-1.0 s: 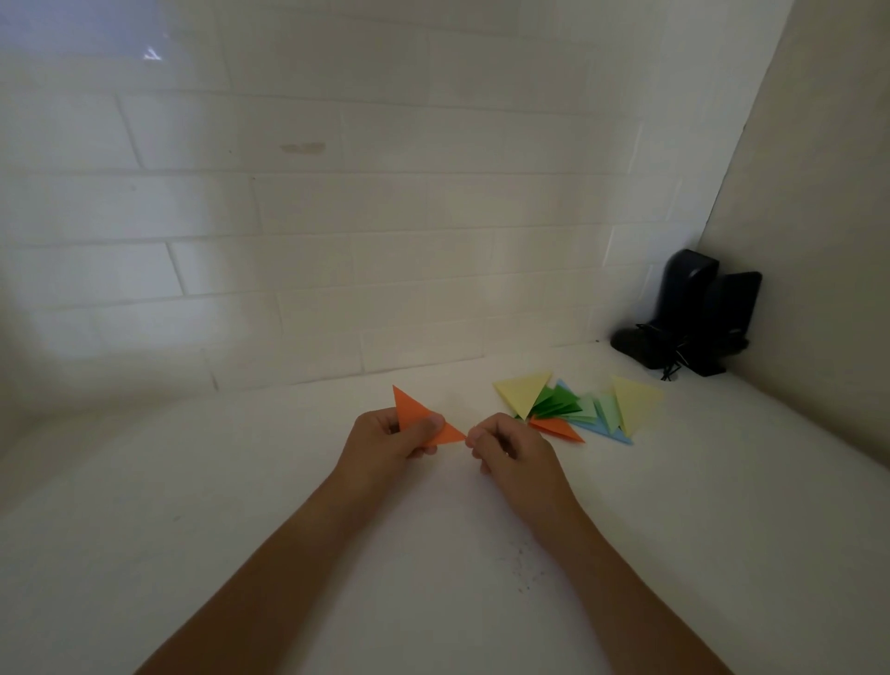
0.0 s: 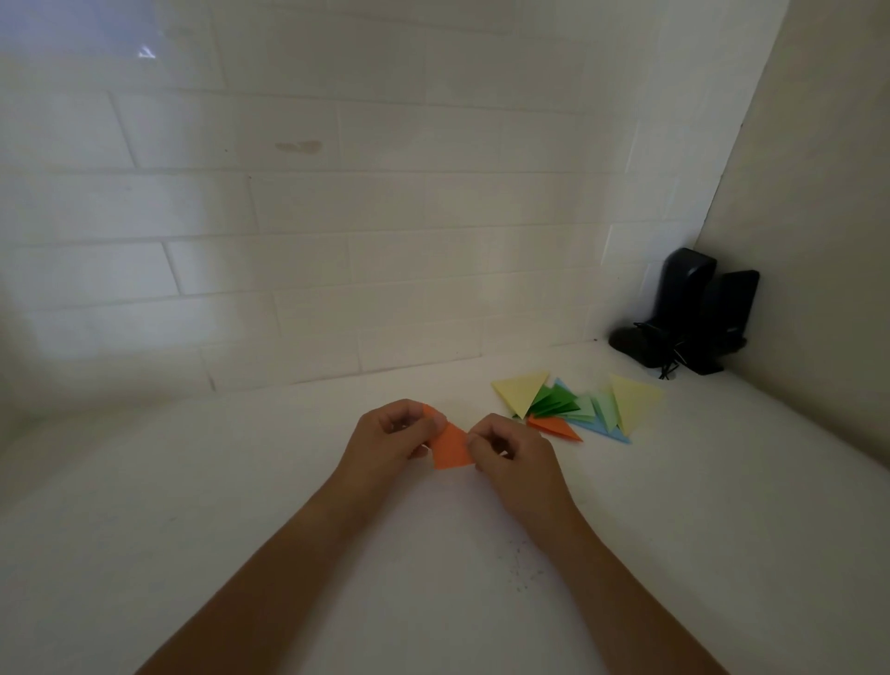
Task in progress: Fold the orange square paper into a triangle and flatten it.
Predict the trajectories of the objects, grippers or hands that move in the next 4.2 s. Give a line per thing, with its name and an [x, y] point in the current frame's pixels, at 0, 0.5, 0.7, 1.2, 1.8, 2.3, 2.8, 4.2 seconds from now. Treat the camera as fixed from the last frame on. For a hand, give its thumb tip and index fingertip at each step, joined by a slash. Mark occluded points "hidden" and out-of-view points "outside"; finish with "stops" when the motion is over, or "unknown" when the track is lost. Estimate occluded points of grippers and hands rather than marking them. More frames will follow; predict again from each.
orange folded paper triangle: [446, 444] [472, 452] [474, 452] [470, 448] [455, 444] [444, 455] [436, 445] [475, 466]
left hand: [439, 420]/[443, 428] [449, 437]/[452, 437] [452, 438]/[455, 439] [447, 435]/[449, 435] [453, 444]/[446, 430] [454, 442]/[454, 442] [447, 431]/[448, 434] [450, 438]/[451, 448]
right hand: [473, 441]/[471, 456] [467, 434]/[463, 444] [462, 434]/[462, 443] [468, 435]/[464, 438] [473, 430]/[469, 425] [470, 438]/[463, 441] [479, 429]/[474, 435] [471, 435]/[466, 443]

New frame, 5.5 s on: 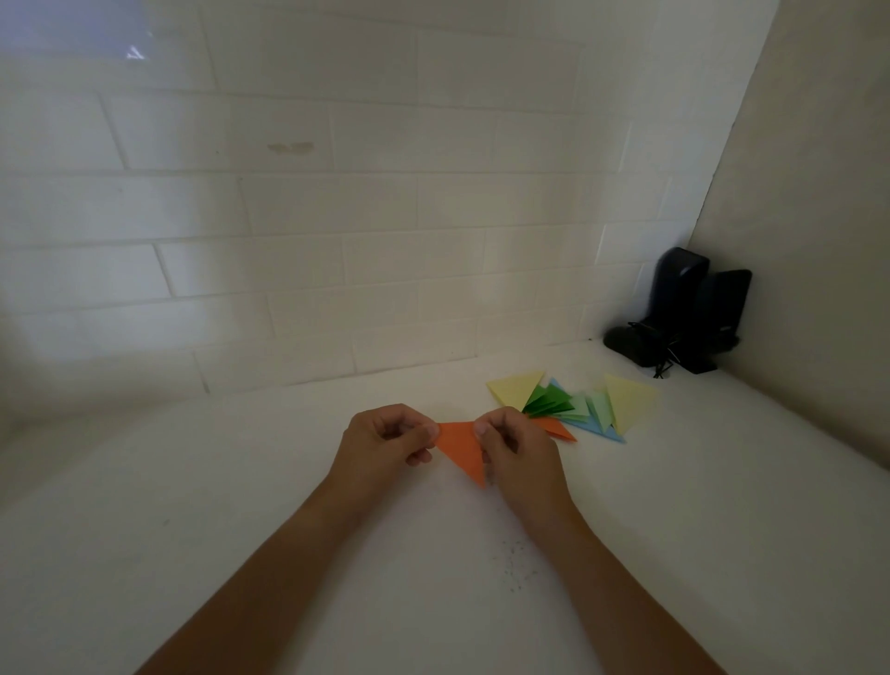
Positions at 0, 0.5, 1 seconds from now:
orange folded paper triangle: [464, 444] [453, 429] [452, 416]
left hand: [433, 430]/[433, 438] [425, 418]/[428, 419] [421, 414]/[423, 419]
right hand: [482, 424]/[478, 438] [461, 435]/[465, 444] [481, 435]/[485, 430]

